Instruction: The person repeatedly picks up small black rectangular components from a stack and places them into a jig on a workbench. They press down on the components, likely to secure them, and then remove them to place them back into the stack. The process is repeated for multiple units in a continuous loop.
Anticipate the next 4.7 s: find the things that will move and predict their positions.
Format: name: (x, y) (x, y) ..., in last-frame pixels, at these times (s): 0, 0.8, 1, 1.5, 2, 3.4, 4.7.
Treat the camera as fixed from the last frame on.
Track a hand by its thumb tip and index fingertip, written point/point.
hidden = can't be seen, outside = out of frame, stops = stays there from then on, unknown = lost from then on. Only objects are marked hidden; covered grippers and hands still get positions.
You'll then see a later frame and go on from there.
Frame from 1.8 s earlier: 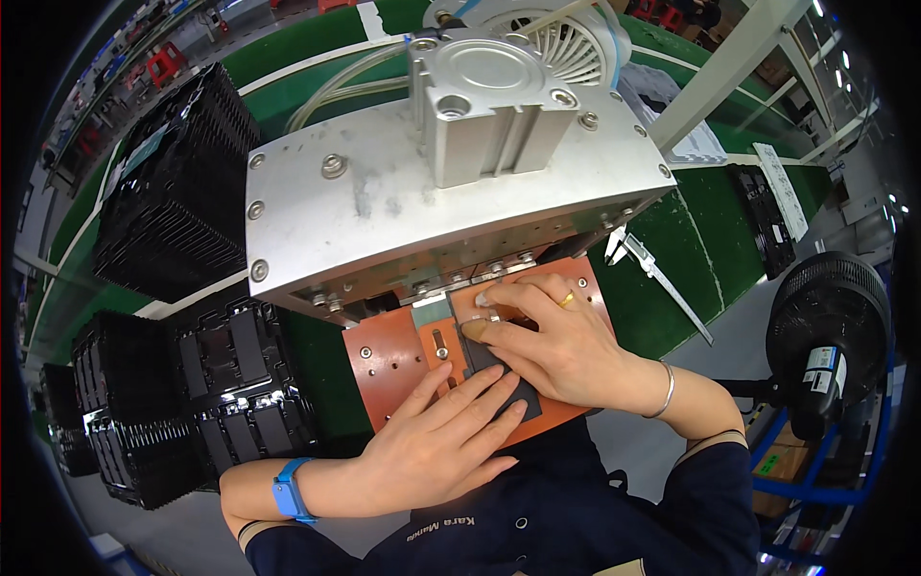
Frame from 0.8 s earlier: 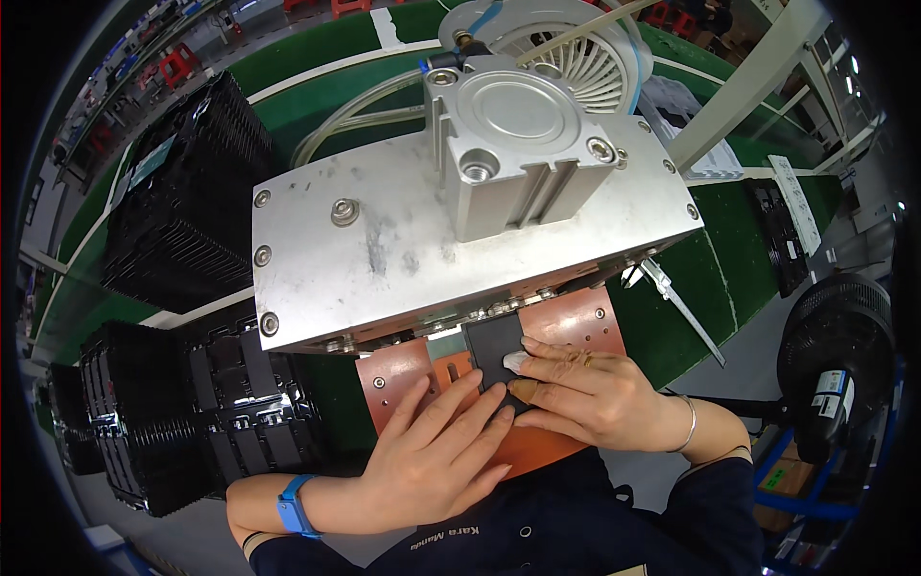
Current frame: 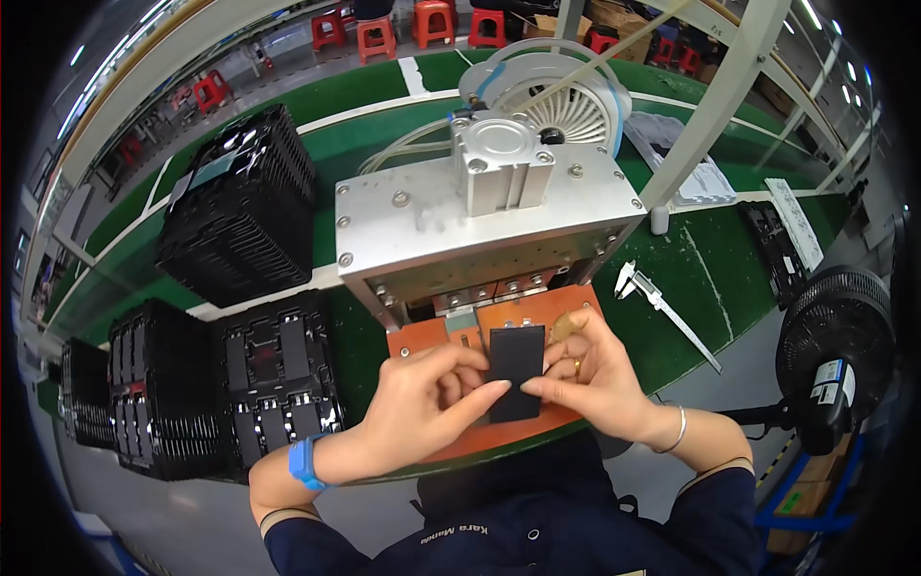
black rectangular battery cell: (515, 373) (241, 354) (276, 352) (272, 356) (265, 355) stops
black rectangular battery cell: (246, 432) (246, 432) (246, 432) hidden hidden (517, 381) (500, 349)
left hand: (494, 388)/(482, 375) (253, 346)/(251, 360) (266, 342)/(247, 340) (293, 344)/(275, 311) (237, 328)/(226, 312) (515, 481)/(527, 413) (495, 455)/(498, 385)
right hand: (529, 384)/(543, 334) (463, 411)/(468, 408) (393, 450)/(394, 434) (332, 426)/(331, 419) (296, 440)/(295, 431) (526, 359)/(510, 341) (527, 397)/(526, 369)

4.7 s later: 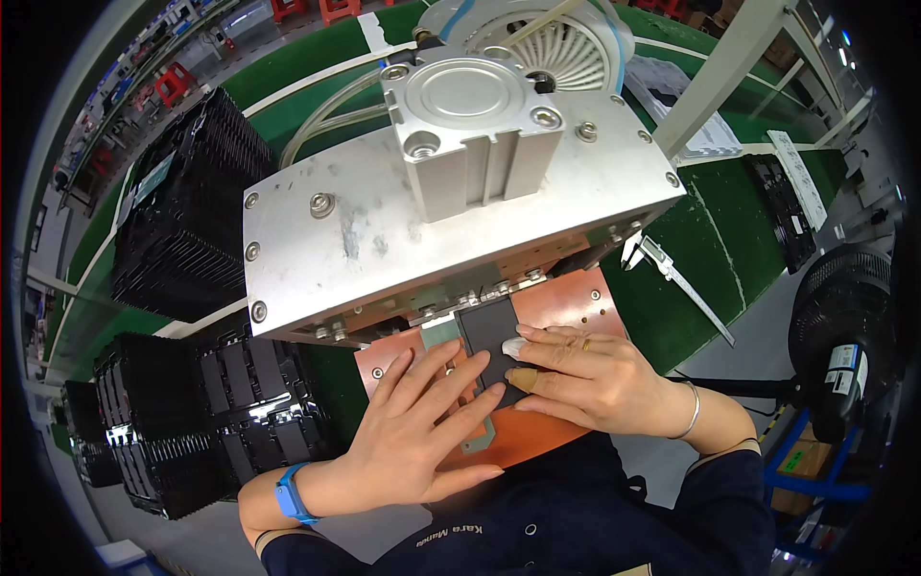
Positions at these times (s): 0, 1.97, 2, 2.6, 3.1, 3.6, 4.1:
black rectangular battery cell: (494, 350) (239, 456) (240, 454) (239, 419) hidden hidden hidden
black rectangular battery cell: (262, 449) (262, 449) (262, 449) (423, 479) (514, 396) stops
left hand: (496, 472)/(493, 395) (255, 455)/(234, 458) (255, 454)/(235, 460) (251, 415)/(244, 446) (332, 389)/(308, 394) (513, 499)/(525, 433) (511, 495)/(525, 437)
right hand: (528, 405)/(526, 375) (307, 436)/(304, 425) (307, 437)/(304, 426) (465, 426)/(441, 434) (542, 356)/(519, 346) (524, 352)/(506, 335) (528, 353)/(510, 340)

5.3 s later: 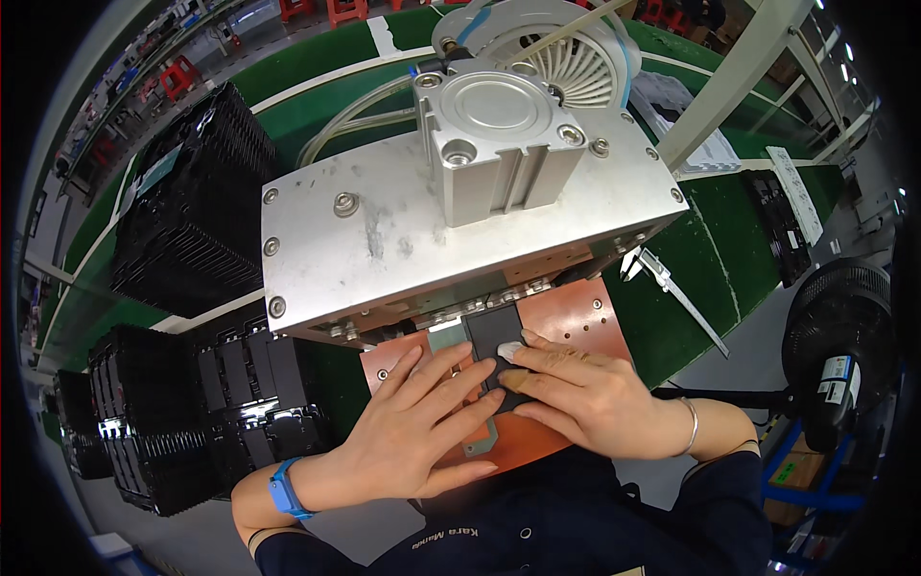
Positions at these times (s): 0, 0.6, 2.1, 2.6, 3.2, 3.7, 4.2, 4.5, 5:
black rectangular battery cell: (498, 354) (508, 373) hidden hidden hidden hidden hidden hidden hidden
black rectangular battery cell: hidden hidden (543, 346) (514, 380) (510, 379) (498, 352) (503, 356) (495, 350) (438, 349)
left hand: (490, 469)/(493, 401) (458, 417)/(449, 383) (241, 462)/(226, 438) (512, 484)/(523, 424) (507, 482)/(517, 424) (491, 466)/(497, 397) (497, 463)/(500, 400) (485, 455)/(491, 398) (422, 389)/(417, 368)
right hand: (525, 412)/(514, 378) (530, 374)/(547, 349) (565, 377)/(545, 363) (521, 355)/(506, 337) (523, 363)/(501, 341) (527, 411)/(524, 372) (532, 410)/(525, 370) (526, 422)/(504, 380) (493, 403)/(496, 333)

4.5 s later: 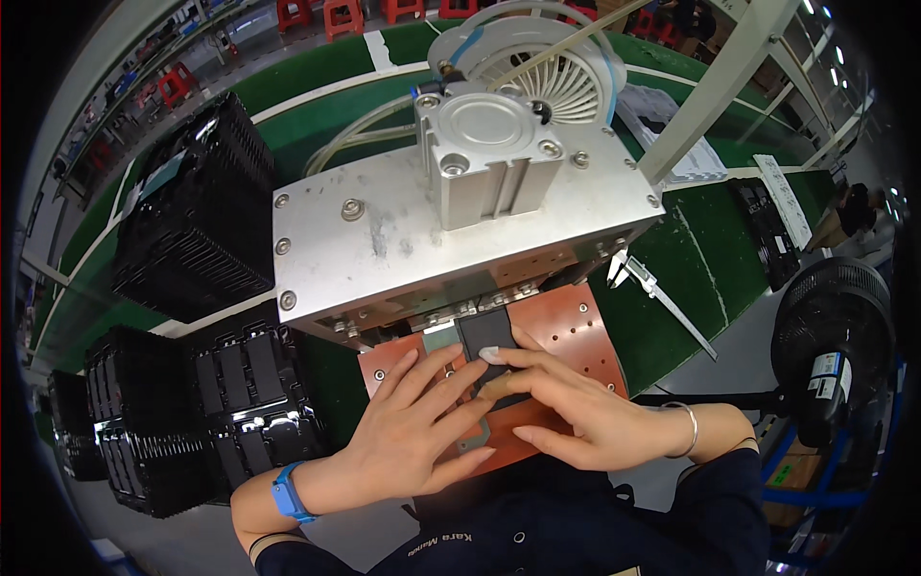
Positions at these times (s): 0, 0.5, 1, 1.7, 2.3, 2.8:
black rectangular battery cell: (235, 376) (235, 376) (235, 376) (235, 376) (98, 367) (112, 367)
black rectangular battery cell: hidden hidden hidden (231, 443) (98, 451) (116, 443)
black rectangular battery cell: hidden hidden (253, 521) (253, 521) (113, 499) (121, 461)
black rectangular battery cell: (491, 353) (433, 349) (221, 417) (298, 423) (144, 443) (142, 431)
black plastic tray: (252, 409) (252, 409) (252, 409) (258, 390) (117, 395) (124, 392)
left hand: (483, 453)/(488, 397) (422, 387)/(417, 368) (226, 439)/(217, 429) (217, 450)/(203, 448) (88, 467)/(84, 447) (102, 445)/(107, 443)
right hand: (523, 418)/(502, 377) (491, 399)/(493, 332) (567, 402)/(590, 334) (545, 390)/(545, 384) (545, 387)/(548, 385) (541, 383)/(542, 382)

